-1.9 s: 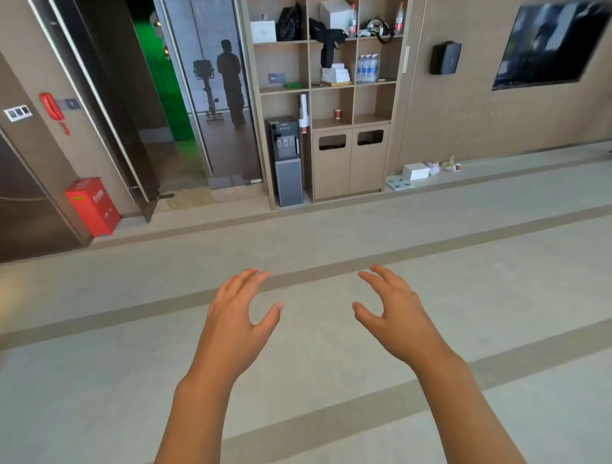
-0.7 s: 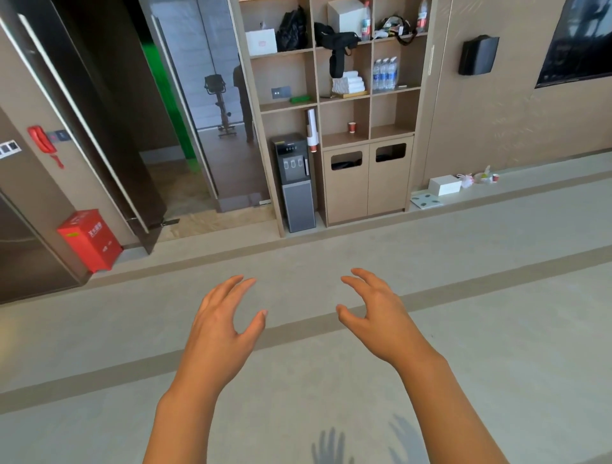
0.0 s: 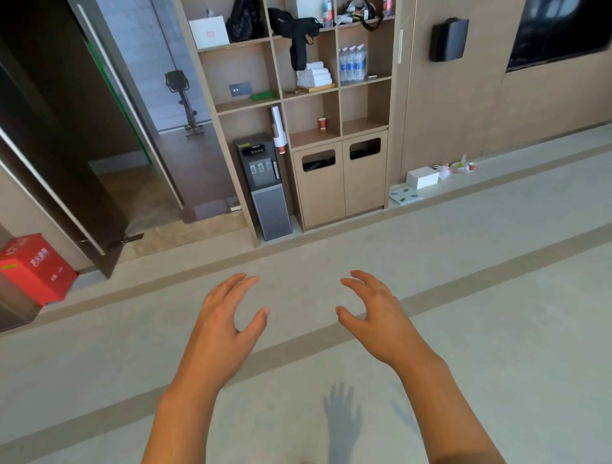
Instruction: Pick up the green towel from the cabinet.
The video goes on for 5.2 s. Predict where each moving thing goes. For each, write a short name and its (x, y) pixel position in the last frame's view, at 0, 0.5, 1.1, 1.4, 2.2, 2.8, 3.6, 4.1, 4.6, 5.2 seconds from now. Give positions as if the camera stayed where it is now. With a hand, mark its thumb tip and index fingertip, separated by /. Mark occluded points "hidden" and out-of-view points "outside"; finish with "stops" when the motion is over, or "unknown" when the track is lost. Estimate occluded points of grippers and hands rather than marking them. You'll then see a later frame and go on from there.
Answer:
left hand: (264, 308)/(257, 276) (238, 218)/(234, 200) (234, 190)/(230, 178) (247, 173)/(243, 162) (273, 146)/(270, 138) (255, 128)/(253, 120) (258, 115)/(255, 110) (265, 108)/(261, 104) (255, 96)/(254, 91) (247, 90)/(246, 84)
right hand: (339, 305)/(341, 277) (295, 221)/(302, 205) (278, 191)/(283, 179) (286, 173)/(289, 163) (303, 149)/(304, 143) (279, 131)/(282, 126) (276, 119)/(277, 114) (282, 110)/(280, 107) (271, 97)/(269, 93) (260, 92)/(259, 87)

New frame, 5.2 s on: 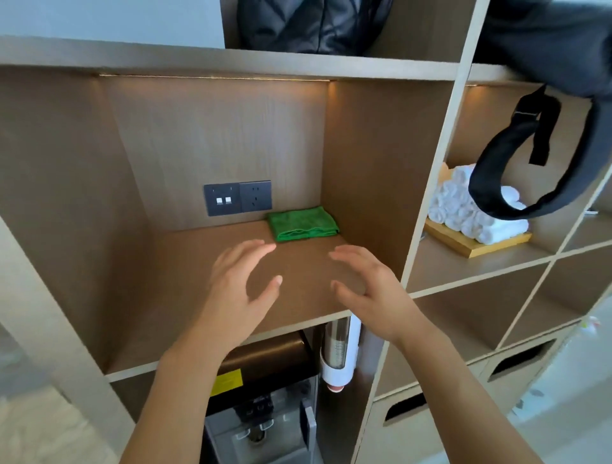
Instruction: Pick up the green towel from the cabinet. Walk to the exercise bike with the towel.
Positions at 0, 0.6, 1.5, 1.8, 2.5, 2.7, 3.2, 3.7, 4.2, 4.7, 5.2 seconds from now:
green towel: (302, 224) (302, 224) (300, 243) (308, 261) (298, 284) (300, 302) (306, 314) (305, 316) (307, 334) (280, 460) outside
left hand: (277, 277)/(276, 242) (270, 243)/(272, 221) (268, 253)/(271, 234) (281, 264)/(282, 247) (278, 292)/(279, 278) (279, 314)/(279, 296) (281, 340)/(274, 313) (281, 338)/(272, 317) (293, 375)/(287, 347) outside unknown
right hand: (334, 282)/(328, 255) (294, 241)/(298, 221) (285, 262)/(289, 245) (289, 281)/(292, 265) (290, 279)/(285, 265) (293, 297)/(284, 280) (298, 322)/(290, 300) (308, 327)/(297, 304) (326, 345)/(311, 329) (306, 452)/(293, 432) outside

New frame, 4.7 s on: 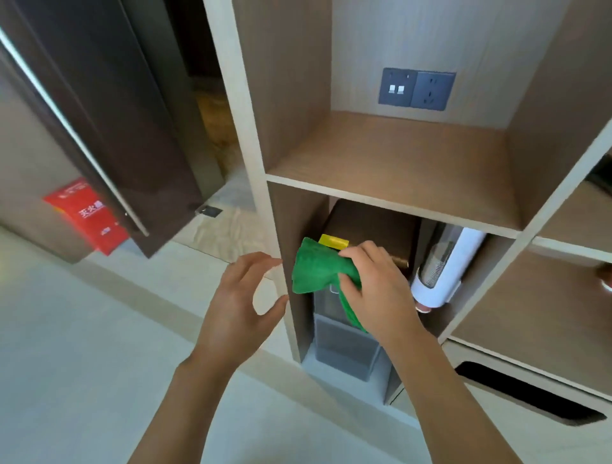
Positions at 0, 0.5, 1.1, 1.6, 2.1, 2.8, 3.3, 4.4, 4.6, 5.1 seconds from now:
green towel: (330, 276) (155, 333) outside outside hidden hidden hidden hidden hidden hidden
left hand: (285, 299)/(279, 263) (75, 400)/(57, 358) outside unknown
right hand: (344, 275)/(342, 257) (160, 328)/(168, 309) outside outside unknown

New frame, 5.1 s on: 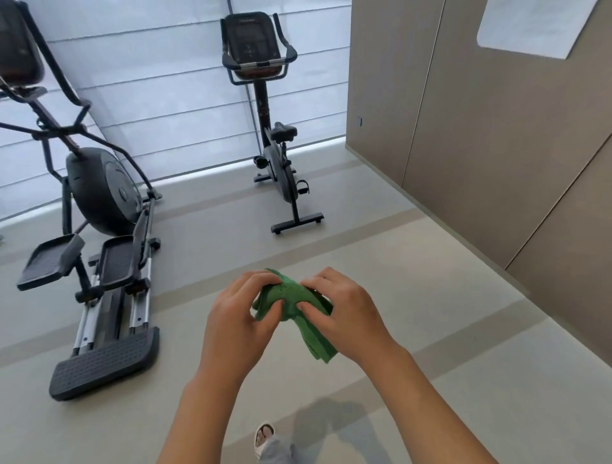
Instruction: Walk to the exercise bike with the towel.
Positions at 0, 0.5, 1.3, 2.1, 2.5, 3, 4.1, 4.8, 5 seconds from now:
green towel: (295, 305) (253, 210) (212, 177) (249, 129) (249, 119) (235, 111) (252, 95) (272, 96) (274, 100)
left hand: (280, 302)/(280, 283) (218, 208)/(212, 182) (172, 181)/(165, 165) (229, 127)/(225, 115) (228, 116)/(225, 108) (211, 108)/(209, 100) (233, 94)/(231, 88) (255, 93)/(255, 88) (256, 91)/(256, 87)
right hand: (301, 303)/(296, 287) (260, 208)/(258, 199) (216, 173)/(213, 166) (253, 126)/(252, 122) (253, 119)/(252, 114) (238, 110)/(238, 107) (254, 92)/(254, 89) (275, 94)/(275, 92) (277, 97)/(278, 97)

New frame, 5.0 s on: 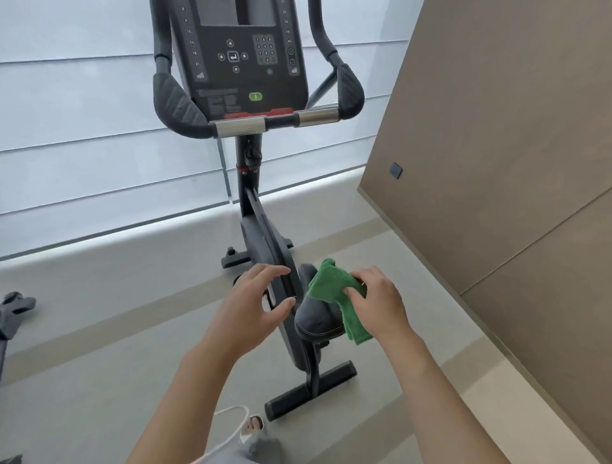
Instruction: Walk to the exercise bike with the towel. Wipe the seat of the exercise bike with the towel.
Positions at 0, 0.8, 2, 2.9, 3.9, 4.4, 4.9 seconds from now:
green towel: (338, 292) (320, 294) (325, 305) (308, 324) (340, 303) (338, 289) (340, 288)
left hand: (293, 299)/(290, 271) (297, 280)/(303, 266) (297, 295)/(301, 288) (283, 305)/(288, 298) (317, 322)/(313, 304) (320, 327)/(310, 310) (320, 329)/(309, 306)
right hand: (348, 287)/(348, 280) (319, 305)/(325, 290) (322, 316)/(321, 294) (302, 335)/(295, 318) (331, 313)/(343, 293) (328, 275)/(334, 286) (330, 289)/(338, 282)

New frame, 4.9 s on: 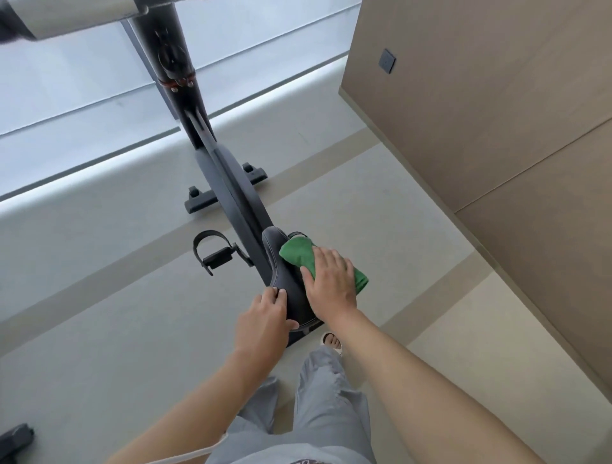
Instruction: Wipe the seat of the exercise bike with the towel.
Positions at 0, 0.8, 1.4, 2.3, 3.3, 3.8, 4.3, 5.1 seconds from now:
green towel: (318, 262) (300, 262) (253, 235) (288, 257) (319, 284) (327, 266) (307, 315) (275, 281)
left hand: (296, 321)/(280, 292) (293, 326)/(278, 295) (292, 326)/(279, 294) (266, 338)/(271, 309) (280, 331)/(288, 303) (278, 328)/(287, 306) (235, 326)/(243, 303) (208, 329)/(219, 310)
right hand: (305, 266)/(316, 252) (281, 273)/(286, 244) (248, 243)/(248, 233) (259, 261)/(288, 237) (307, 280)/(327, 256) (321, 249)/(324, 261) (281, 334)/(295, 294) (248, 319)/(257, 313)

